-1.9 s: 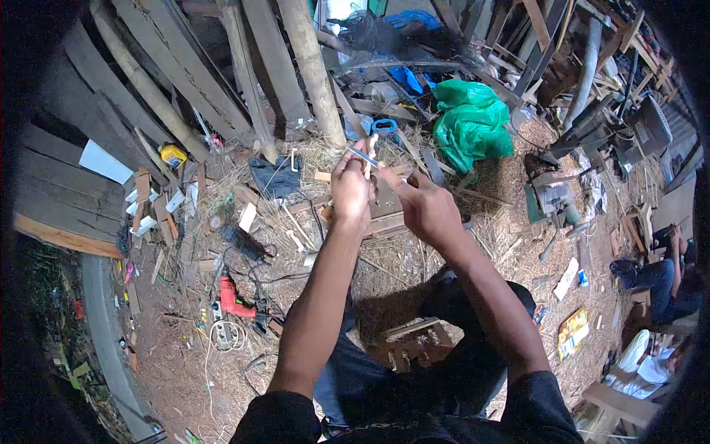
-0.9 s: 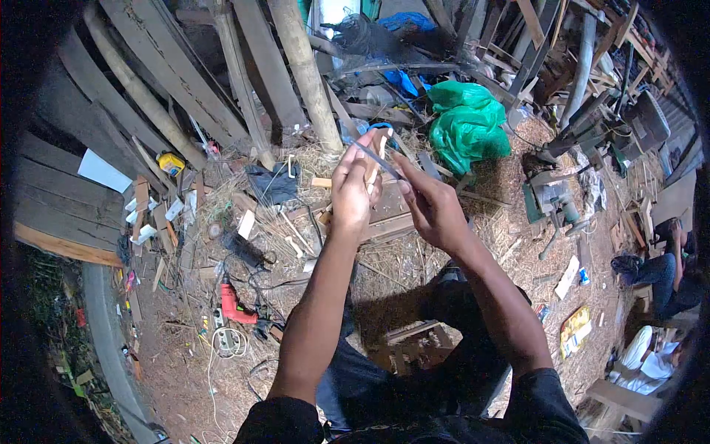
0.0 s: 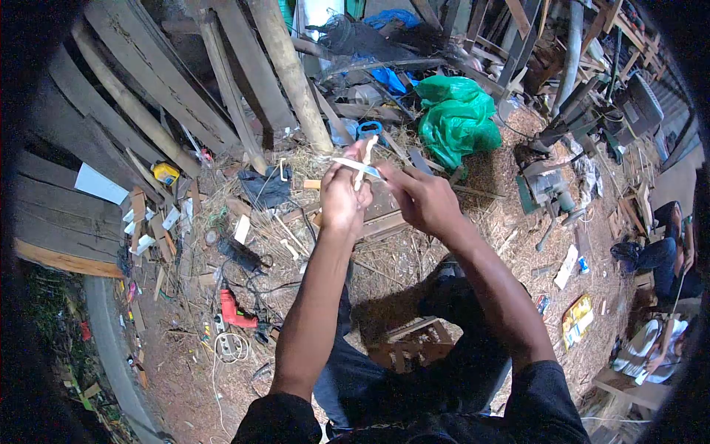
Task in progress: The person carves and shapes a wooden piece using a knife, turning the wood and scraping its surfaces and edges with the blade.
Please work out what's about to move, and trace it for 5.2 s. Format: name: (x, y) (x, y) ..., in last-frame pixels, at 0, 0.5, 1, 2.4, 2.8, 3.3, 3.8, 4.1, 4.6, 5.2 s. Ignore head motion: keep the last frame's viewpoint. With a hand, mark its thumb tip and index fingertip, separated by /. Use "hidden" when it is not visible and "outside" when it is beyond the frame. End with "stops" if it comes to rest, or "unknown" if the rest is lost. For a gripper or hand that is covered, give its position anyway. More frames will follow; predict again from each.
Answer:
small carved pale wooden piece: (365, 162) (311, 179) (367, 169) (401, 175) (399, 174) (368, 168) (400, 179) (404, 175) (396, 169) (411, 181)
knife with steel blade: (373, 171) (440, 129) (376, 182) (399, 188) (406, 179) (424, 162) (401, 188) (410, 180) (409, 180) (409, 187)
left hand: (351, 158)/(360, 144) (308, 173)/(324, 162) (350, 161)/(368, 153) (385, 166)/(392, 156) (384, 166)/(395, 156) (356, 164)/(364, 153) (384, 168)/(396, 158) (390, 169)/(399, 159) (380, 167)/(383, 149) (401, 167)/(413, 158)
right hand: (396, 191)/(383, 169) (454, 157)/(449, 135) (385, 193)/(395, 189) (406, 189)/(413, 188) (420, 179)/(423, 179) (432, 163)/(433, 168) (412, 186)/(417, 183) (423, 179)/(423, 179) (418, 184)/(416, 183) (419, 186)/(424, 183)

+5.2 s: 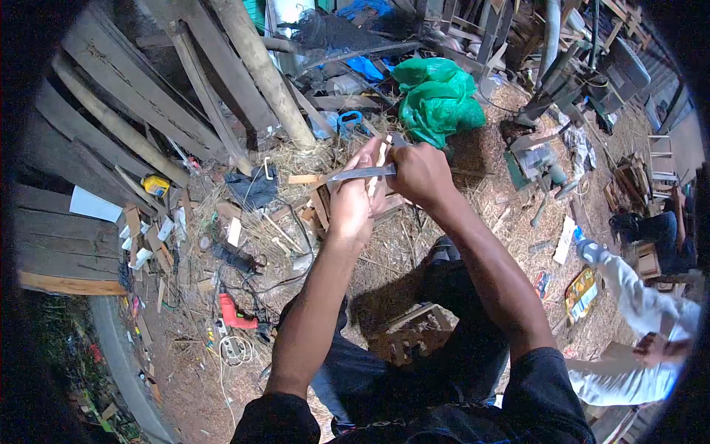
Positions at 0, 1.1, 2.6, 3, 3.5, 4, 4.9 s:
small carved pale wooden piece: (378, 164) (362, 164) (364, 169) (359, 166) (360, 164) (356, 168) (367, 169)
left hand: (365, 151)/(379, 140) (356, 166)/(364, 169) (344, 164)/(355, 150) (339, 157)/(352, 144) (352, 167)/(361, 146) (342, 164)/(356, 149) (356, 166)/(371, 149)
right hand: (390, 169)/(396, 165) (398, 154)/(399, 153) (391, 173)/(386, 166) (378, 181)/(384, 177) (393, 167)/(394, 167) (386, 174)/(387, 170) (402, 168)/(402, 165)

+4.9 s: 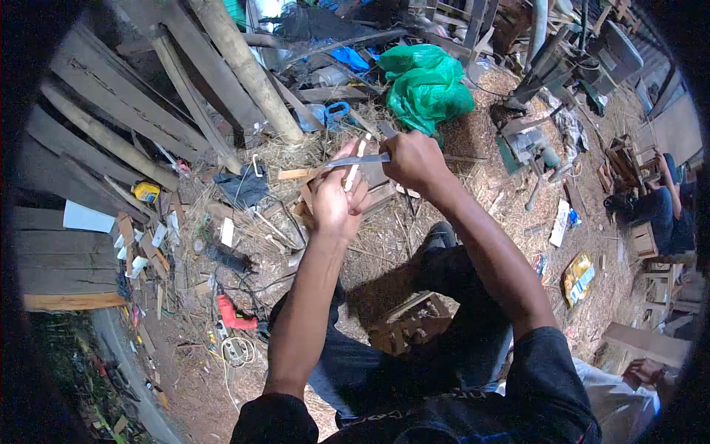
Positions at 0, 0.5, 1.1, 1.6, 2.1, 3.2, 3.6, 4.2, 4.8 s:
small carved pale wooden piece: (356, 162) (355, 173) (359, 170) (353, 177) (350, 171) (362, 154) (355, 166) (340, 163) (341, 154)
left hand: (345, 159)/(359, 141) (340, 167)/(357, 151) (346, 166)/(357, 148) (343, 171)/(360, 155) (337, 166)/(346, 153) (348, 148)/(359, 138) (343, 155)/(359, 144) (328, 159)/(337, 143) (328, 150)/(337, 138)
right hand: (392, 159)/(392, 156) (392, 165)/(394, 163) (388, 165)/(388, 161) (396, 166)/(397, 166) (379, 175)/(386, 174) (373, 162)/(381, 158) (383, 160)/(388, 155) (374, 164)/(382, 165) (364, 174)/(380, 172)

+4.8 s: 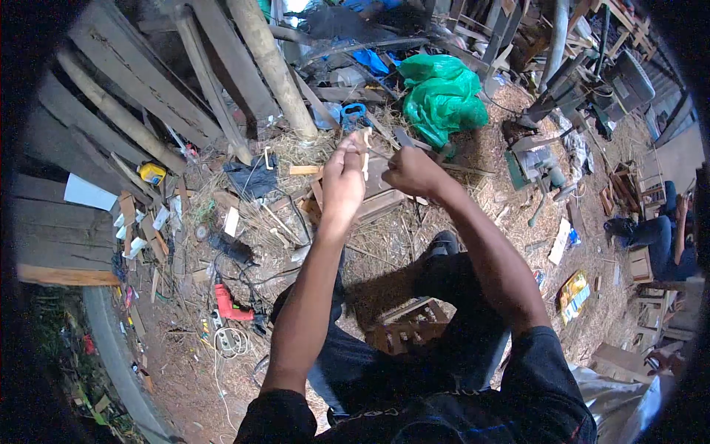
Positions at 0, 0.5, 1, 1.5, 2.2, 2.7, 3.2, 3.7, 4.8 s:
small carved pale wooden piece: (365, 154) (324, 152) (361, 159) (387, 163) (359, 161) (381, 161) (376, 173) (368, 159) (347, 147)
knife with steel blade: (385, 157) (382, 141) (383, 175) (400, 169) (378, 168) (381, 169) (393, 152) (381, 163) (414, 133)
left hand: (354, 149)/(362, 138) (319, 149)/(331, 147) (352, 160)/(366, 161) (378, 162)/(391, 174) (346, 160)/(362, 168) (367, 148)/(373, 135) (364, 158)/(373, 153) (361, 152)/(362, 135) (342, 147)/(345, 151)
right hand: (384, 175)/(399, 176) (384, 159)/(396, 162) (389, 182)/(404, 183) (409, 166)/(409, 159) (390, 173)/(400, 172) (392, 170)/(397, 167) (408, 154)/(411, 158) (386, 171)/(390, 168) (393, 153)/(389, 163)

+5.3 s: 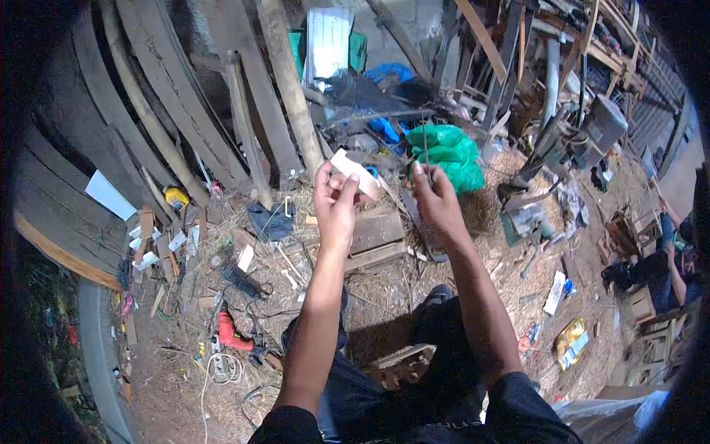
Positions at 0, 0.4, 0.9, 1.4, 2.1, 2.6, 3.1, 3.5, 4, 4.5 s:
small carved pale wooden piece: (356, 173) (338, 212) (343, 213) (347, 211) (330, 197) (328, 203) (329, 200) stops
knife with steel blade: (427, 158) (407, 176) (379, 182) (369, 187) (356, 210) (353, 207) (354, 201) (361, 196) (360, 206) (363, 208)
left hand: (354, 174)/(340, 160) (333, 214)/(320, 207) (346, 211)/(343, 200) (340, 209)/(360, 204) (338, 207)/(343, 201) (333, 205)/(337, 217) (338, 199)/(342, 199) (318, 198)/(327, 197) (332, 200)/(332, 192) (342, 208)/(336, 195)
right hand: (419, 169)/(415, 172) (402, 185)/(384, 194) (362, 204)/(357, 200) (374, 197)/(371, 188) (363, 217)/(367, 209) (360, 215)/(364, 206) (360, 207)/(365, 207) (367, 206)/(372, 212) (368, 213)/(374, 215) (369, 213)/(373, 211)

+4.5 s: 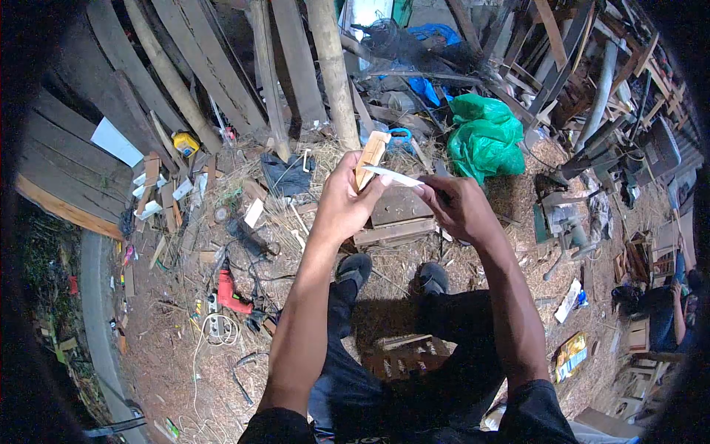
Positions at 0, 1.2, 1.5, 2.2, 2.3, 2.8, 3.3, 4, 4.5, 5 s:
small carved pale wooden piece: (369, 160) (371, 165) (368, 165) (379, 169) (380, 169) (381, 173) (386, 175) (385, 186) (395, 172) (388, 169)
knife with steel blade: (412, 182) (420, 166) (422, 165) (413, 182) (414, 181) (414, 176) (407, 185) (406, 189) (407, 182) (416, 165)
left hand: (385, 177)/(378, 159) (364, 155)/(382, 154) (361, 160)/(384, 151) (391, 179)/(387, 169) (392, 178)/(387, 169) (390, 173)/(387, 177) (393, 182)/(390, 159) (388, 185)/(392, 175) (396, 180)/(396, 165) (386, 162)/(396, 178)
right hand: (421, 190)/(423, 187) (426, 176)/(422, 180) (423, 179)/(418, 186) (425, 193)/(427, 189) (426, 192)/(429, 188) (424, 187)/(431, 182) (422, 196)/(422, 188) (419, 199)/(414, 188) (421, 195)/(417, 183) (430, 177)/(425, 168)

